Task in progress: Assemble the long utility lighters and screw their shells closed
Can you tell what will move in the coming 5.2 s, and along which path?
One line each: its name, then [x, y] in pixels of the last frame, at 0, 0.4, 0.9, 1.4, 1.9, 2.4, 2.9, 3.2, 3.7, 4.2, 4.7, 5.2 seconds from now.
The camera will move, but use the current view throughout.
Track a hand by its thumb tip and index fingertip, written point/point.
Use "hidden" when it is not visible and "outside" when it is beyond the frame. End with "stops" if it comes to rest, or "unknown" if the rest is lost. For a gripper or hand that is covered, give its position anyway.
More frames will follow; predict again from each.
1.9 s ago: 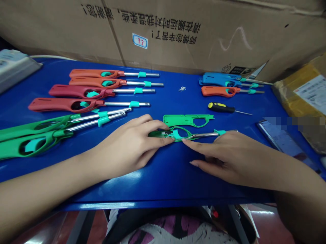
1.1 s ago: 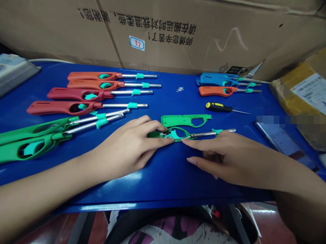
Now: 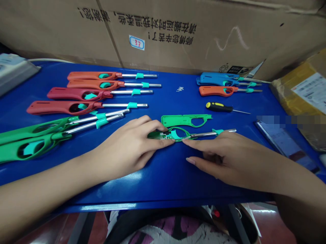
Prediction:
right hand: [191, 158]/[180, 146] [193, 158]/[181, 142] [193, 168]/[182, 142] [190, 159]/[182, 143] [189, 156]/[186, 154] [199, 126]/[194, 127] [191, 136]/[189, 138] [192, 140]/[189, 144] [194, 147]/[186, 151] [191, 146]/[183, 144] [190, 140]/[188, 145] [189, 140]/[188, 145]

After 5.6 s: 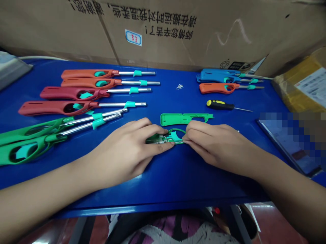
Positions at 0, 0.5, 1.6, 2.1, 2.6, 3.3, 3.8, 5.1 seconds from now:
left hand: [156, 149]/[175, 145] [156, 148]/[174, 146] [155, 149]/[175, 145] [156, 147]/[174, 143] [160, 144]/[172, 143] [159, 145]/[166, 144] [159, 144]/[164, 145] [164, 148]/[176, 135]
right hand: [190, 140]/[188, 144] [192, 143]/[189, 149] [191, 143]/[189, 149] [188, 142]/[182, 143] [192, 142]/[182, 145] [189, 144]/[186, 151] [189, 143]/[181, 145] [180, 143]/[184, 150]

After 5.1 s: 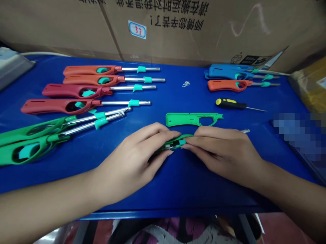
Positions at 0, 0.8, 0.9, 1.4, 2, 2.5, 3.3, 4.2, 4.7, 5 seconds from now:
green utility lighter body with metal nozzle: [180, 142] [182, 136] [181, 135] [180, 132] [180, 131] [181, 131] [182, 133] [182, 132] [180, 135] [178, 137]
left hand: [170, 150]/[183, 138] [169, 144]/[180, 130] [169, 142]/[178, 128] [168, 140]/[176, 127] [167, 138]/[176, 126] [166, 145]/[175, 124] [164, 142]/[168, 137] [162, 142]/[165, 134] [164, 144]/[168, 133] [171, 144]/[174, 141]
right hand: [188, 146]/[191, 153] [192, 133]/[194, 133] [190, 141]/[190, 135] [194, 136]/[191, 133] [197, 135]/[191, 135] [196, 134]/[194, 135] [196, 139]/[199, 139] [210, 136]/[212, 137] [194, 141]/[192, 139] [188, 143]/[186, 142]

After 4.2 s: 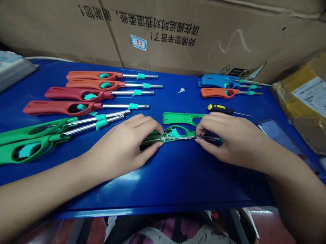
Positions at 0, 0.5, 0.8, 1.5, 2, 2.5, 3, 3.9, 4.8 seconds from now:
green utility lighter body with metal nozzle: [177, 134] [176, 136] stops
left hand: [159, 142]/[162, 135] [161, 144]/[164, 134] [167, 144]/[169, 141] [168, 144]/[172, 145] [170, 144]/[171, 144] [166, 141]/[166, 142] [165, 142]/[167, 143] [164, 146]/[168, 144] [163, 143]/[168, 144]
right hand: [202, 138]/[203, 138] [188, 142]/[186, 140] [182, 143]/[181, 143] [179, 144]/[175, 148] [182, 143]/[178, 147] [180, 144]/[177, 147] [190, 141]/[187, 143] [190, 142]/[186, 143] [190, 141]/[188, 141]

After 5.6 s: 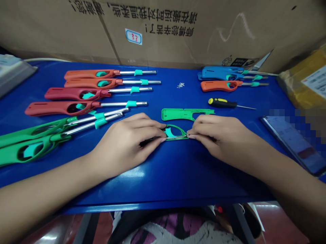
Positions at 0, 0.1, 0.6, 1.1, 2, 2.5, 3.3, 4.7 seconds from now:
left hand: [163, 139]/[167, 139] [163, 140]/[167, 139] [162, 143]/[168, 141] [164, 143]/[166, 141] [164, 149]/[171, 142] [165, 151]/[175, 143] [163, 148]/[171, 143] [165, 148]/[170, 141]
right hand: [195, 133]/[192, 141] [193, 133]/[190, 139] [186, 137]/[184, 143] [186, 136]/[186, 140] [187, 137]/[185, 139] [188, 137]/[183, 141] [188, 139]/[184, 143] [185, 146]/[178, 149]

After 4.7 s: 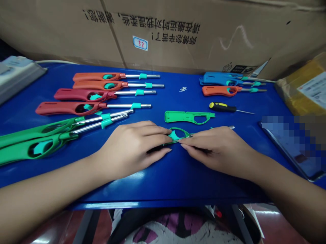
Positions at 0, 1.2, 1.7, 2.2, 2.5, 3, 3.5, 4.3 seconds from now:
green lighter shell half: [188, 117] [181, 122] [174, 131] [172, 132] [173, 133] [175, 132] [174, 132] [174, 129]
left hand: [168, 149]/[173, 142] [162, 132]/[176, 114] [160, 140]/[164, 128] [156, 140]/[160, 129] [159, 142]/[163, 130] [162, 141]/[167, 130] [159, 142]/[164, 131] [161, 138]/[163, 128]
right hand: [187, 147]/[180, 150] [197, 114]/[197, 120] [185, 140]/[179, 125] [184, 139]/[175, 125] [184, 139]/[177, 128] [187, 138]/[179, 128] [186, 139]/[179, 129] [188, 137]/[177, 129]

